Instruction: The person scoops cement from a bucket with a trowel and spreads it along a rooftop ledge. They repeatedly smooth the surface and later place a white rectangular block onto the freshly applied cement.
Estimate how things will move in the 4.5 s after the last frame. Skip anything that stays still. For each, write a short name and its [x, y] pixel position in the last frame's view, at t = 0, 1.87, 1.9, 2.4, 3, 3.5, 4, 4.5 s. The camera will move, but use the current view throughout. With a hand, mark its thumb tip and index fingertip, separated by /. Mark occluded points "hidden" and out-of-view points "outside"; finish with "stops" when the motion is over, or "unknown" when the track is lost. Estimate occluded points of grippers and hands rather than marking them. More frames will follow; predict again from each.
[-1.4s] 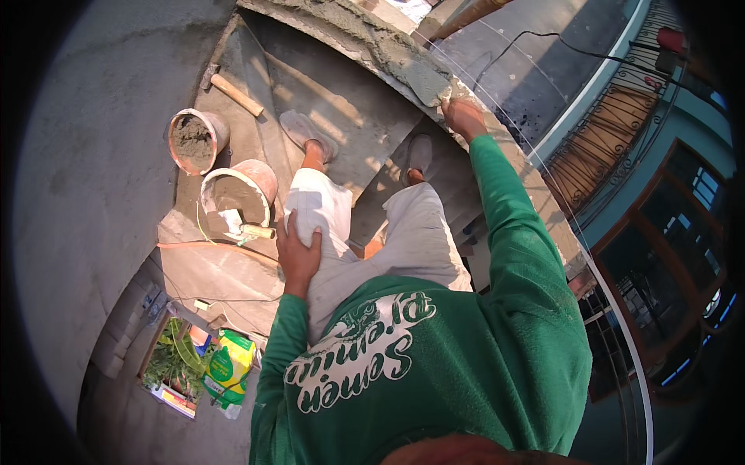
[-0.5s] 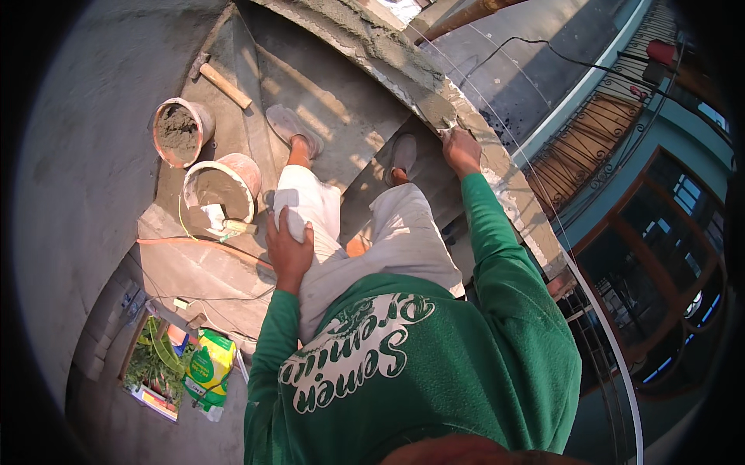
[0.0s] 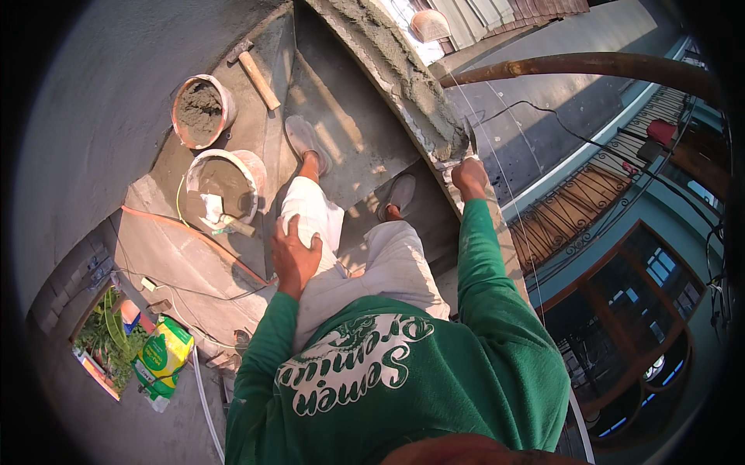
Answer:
steel trowel with wooden handle: [471, 142] [223, 99] [225, 99] [220, 105] [223, 99] [359, 148] [472, 193] [480, 215]
left hand: [315, 236]/[295, 213] [284, 197]/[266, 191] [282, 197]/[265, 191] [284, 203]/[266, 194] [297, 213]/[280, 202] [296, 222]/[281, 203] [310, 213]/[295, 190] [311, 213]/[296, 190]
right hand: [460, 165]/[464, 167] [235, 107]/[245, 107] [235, 107]/[246, 109] [230, 110]/[245, 107] [234, 107]/[250, 99] [375, 167]/[385, 169] [471, 210]/[475, 210] [467, 233]/[465, 236]

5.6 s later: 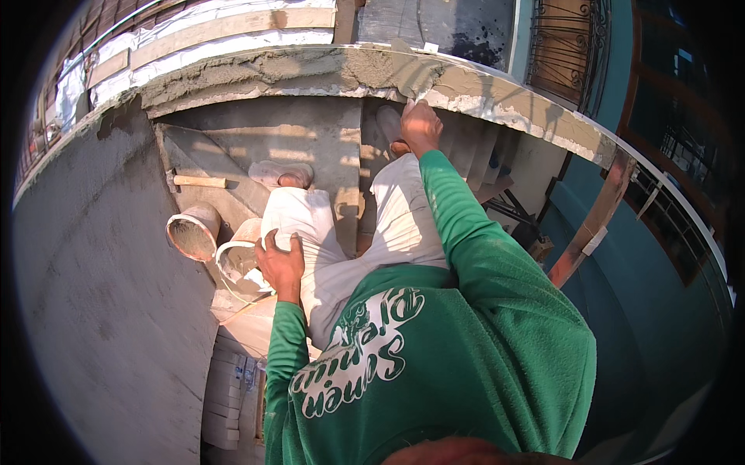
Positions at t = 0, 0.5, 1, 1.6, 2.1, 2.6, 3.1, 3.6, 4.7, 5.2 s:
steel trowel with wooden handle: [412, 85] [443, 101] [489, 76] [332, 52] [390, 96] [464, 104] [483, 110] [373, 80] [492, 90] [359, 64]
left hand: [296, 238]/[274, 232] [293, 234]/[271, 227] [295, 235]/[274, 228] [298, 241]/[277, 237] [299, 240]/[279, 236] [301, 239]/[280, 233] [304, 240]/[282, 234] [308, 244]/[286, 238] [304, 244]/[282, 238] [306, 248]/[287, 243]
right hand: [408, 101]/[416, 110] [443, 118]/[447, 126] [489, 107]/[495, 107] [349, 84]/[353, 81] [403, 112]/[416, 123] [477, 118]/[487, 127] [482, 130]/[485, 140] [375, 98]/[384, 107] [483, 122]/[493, 117] [375, 76]/[379, 70]

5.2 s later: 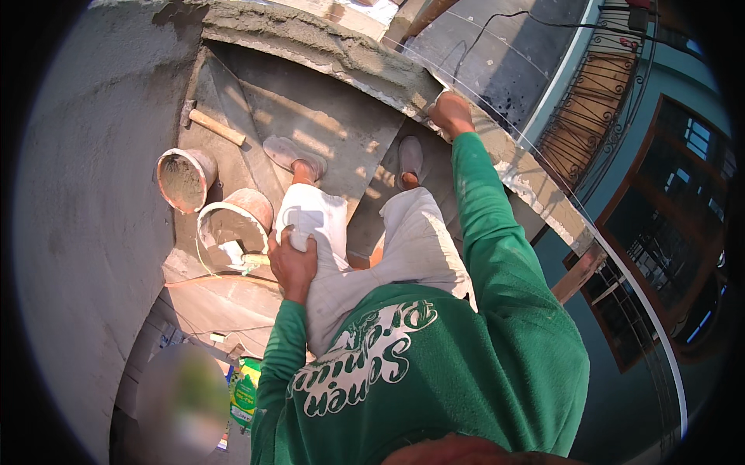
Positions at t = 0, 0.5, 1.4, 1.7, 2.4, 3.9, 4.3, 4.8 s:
steel trowel with wooden handle: [427, 92] [323, 36] [174, 166] [213, 151] [203, 165] [464, 160] [525, 178] [507, 184]
left hand: [311, 239]/[291, 227] [312, 241]/[293, 231] [287, 222]/[273, 221] [275, 223]/[265, 222] [274, 224]/[264, 221] [301, 216]/[280, 203] [297, 200]/[276, 182] [296, 198]/[276, 181]
right hand: [437, 108]/[440, 106] [329, 52]/[348, 46] [175, 165]/[176, 163] [217, 140]/[219, 137] [209, 163]/[223, 160] [481, 184]/[481, 182] [526, 198]/[532, 194] [502, 202]/[492, 205]

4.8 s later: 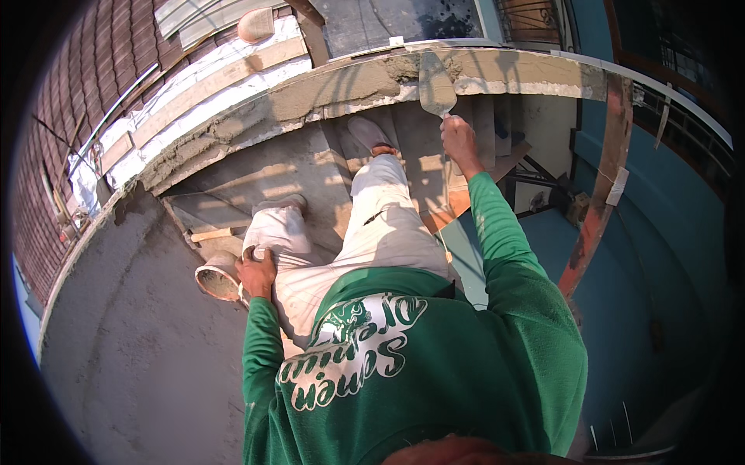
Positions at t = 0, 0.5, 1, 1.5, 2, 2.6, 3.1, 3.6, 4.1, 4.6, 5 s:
steel trowel with wooden handle: [438, 95] [404, 100] [465, 87] [504, 92] [403, 60] [404, 104] [500, 95] [395, 95] [459, 92] [503, 109] [465, 111]
left hand: [268, 251]/[252, 248] [267, 251]/[251, 248] [267, 250]/[250, 247] [271, 252]/[255, 250] [275, 257]/[259, 255] [271, 257]/[256, 255] [271, 252]/[255, 250] [274, 253]/[258, 249] [276, 254]/[260, 252] [283, 252]/[266, 251] [250, 269]/[254, 272]
right hand: [445, 116]/[443, 126] [417, 122]/[424, 126] [475, 105]/[481, 111] [508, 111]/[512, 117] [420, 83]/[421, 80] [419, 120]/[429, 122] [512, 111]/[520, 117] [399, 112]/[408, 120] [465, 108]/[471, 119] [503, 123]/[500, 137] [477, 126]/[482, 136]

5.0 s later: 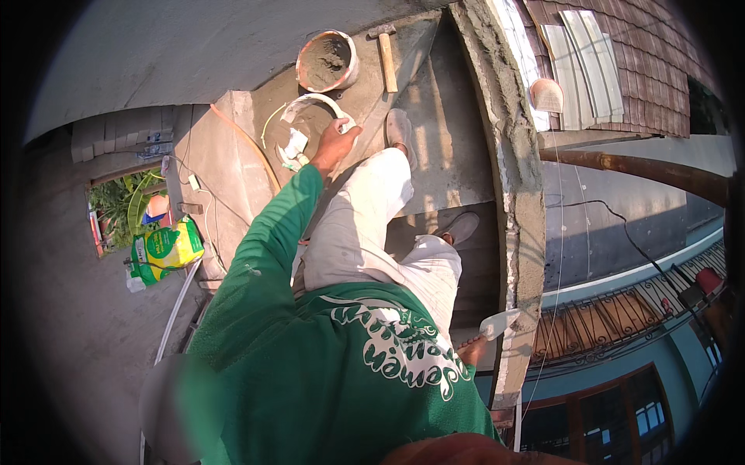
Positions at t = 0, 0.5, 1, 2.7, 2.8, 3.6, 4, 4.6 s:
steel trowel with wooden handle: [494, 327] [494, 312] [486, 288] [457, 227] [452, 224] [446, 183] [468, 206] [455, 187]
orange bucket of thick cement: [327, 63] [328, 71] [327, 67] [434, 180] [436, 180] [445, 179] [450, 194] [447, 193]
left hand: [362, 126]/[347, 121] [303, 51]/[287, 58] [307, 37]/[296, 47] [404, 185]/[395, 174] [407, 188]/[401, 179] [424, 201]/[424, 192] [423, 204]/[427, 190] [423, 206]/[423, 181]
right hand: [483, 335]/[476, 339] [489, 324]/[482, 336] [482, 303]/[474, 313] [452, 256]/[448, 262] [448, 248]/[443, 253] [452, 213]/[456, 209] [467, 216]/[465, 220] [465, 216]/[466, 212]

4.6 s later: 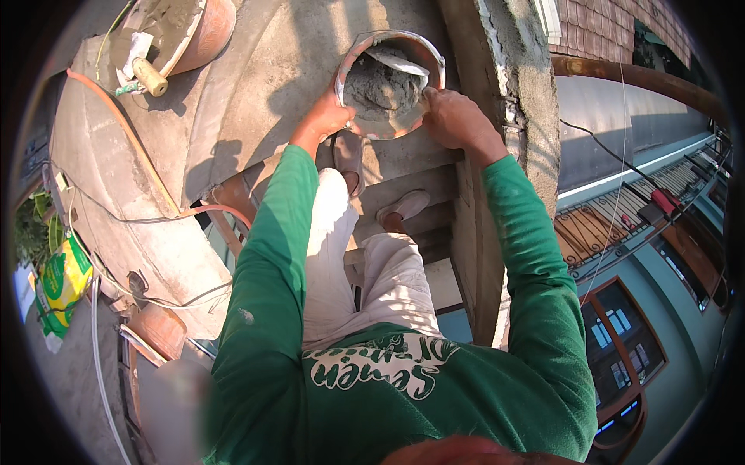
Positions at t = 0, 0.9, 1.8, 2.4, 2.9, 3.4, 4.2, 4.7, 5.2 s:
steel trowel with wooden handle: [407, 67] [385, 105] [451, 245] [517, 290] [513, 298] [513, 300] [498, 323] [511, 263] [505, 304]
orange bucket of thick cement: [390, 85] [393, 87] [430, 228] [428, 243] [420, 236] [418, 242] [428, 238] [423, 238] [417, 232]
left hand: [353, 108]/[349, 72] [357, 119]/[354, 105] [391, 252]/[398, 221] [392, 259]/[397, 246] [380, 259]/[389, 240] [379, 263]/[387, 244] [389, 260]/[398, 243] [383, 262]/[393, 237] [378, 253]/[383, 239]
right hand: [430, 112]/[430, 106] [384, 123]/[388, 138] [452, 280]/[441, 282] [507, 304]/[512, 301] [502, 313]/[487, 312] [502, 315]/[491, 316] [495, 339]/[483, 338] [501, 280]/[487, 281] [497, 319]/[486, 318]

